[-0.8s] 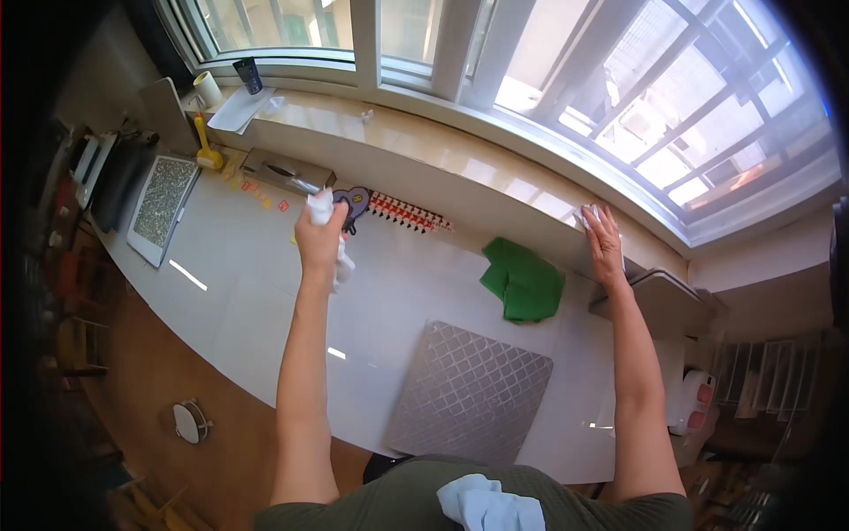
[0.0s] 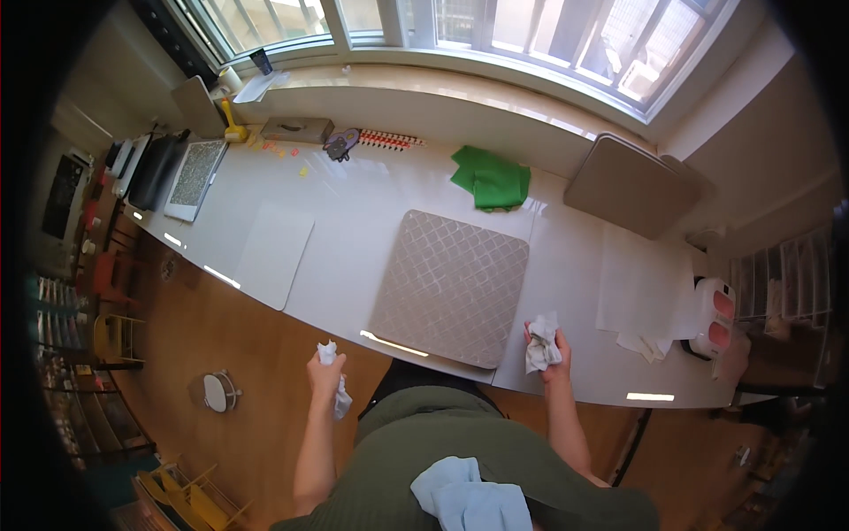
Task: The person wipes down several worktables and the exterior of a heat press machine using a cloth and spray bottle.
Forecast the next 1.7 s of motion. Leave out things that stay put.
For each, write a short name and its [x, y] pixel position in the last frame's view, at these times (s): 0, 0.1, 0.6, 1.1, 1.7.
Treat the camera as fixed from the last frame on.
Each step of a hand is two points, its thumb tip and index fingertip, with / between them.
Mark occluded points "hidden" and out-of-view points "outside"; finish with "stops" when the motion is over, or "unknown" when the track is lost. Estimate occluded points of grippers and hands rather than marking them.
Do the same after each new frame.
small twisted white wipe: [333, 376] [331, 391] [308, 398] [294, 412] [348, 474]
crumpled white cloth: [541, 344] [529, 323] [430, 236] [395, 189] [350, 338]
left hand: [342, 356]/[335, 350] [340, 370]/[333, 364] [311, 378]/[306, 373] [295, 391]/[293, 389] [343, 464]/[345, 465]
right hand: [558, 323]/[539, 315] [545, 303]/[525, 295] [435, 216]/[435, 207] [397, 204]/[399, 180] [361, 347]/[347, 340]

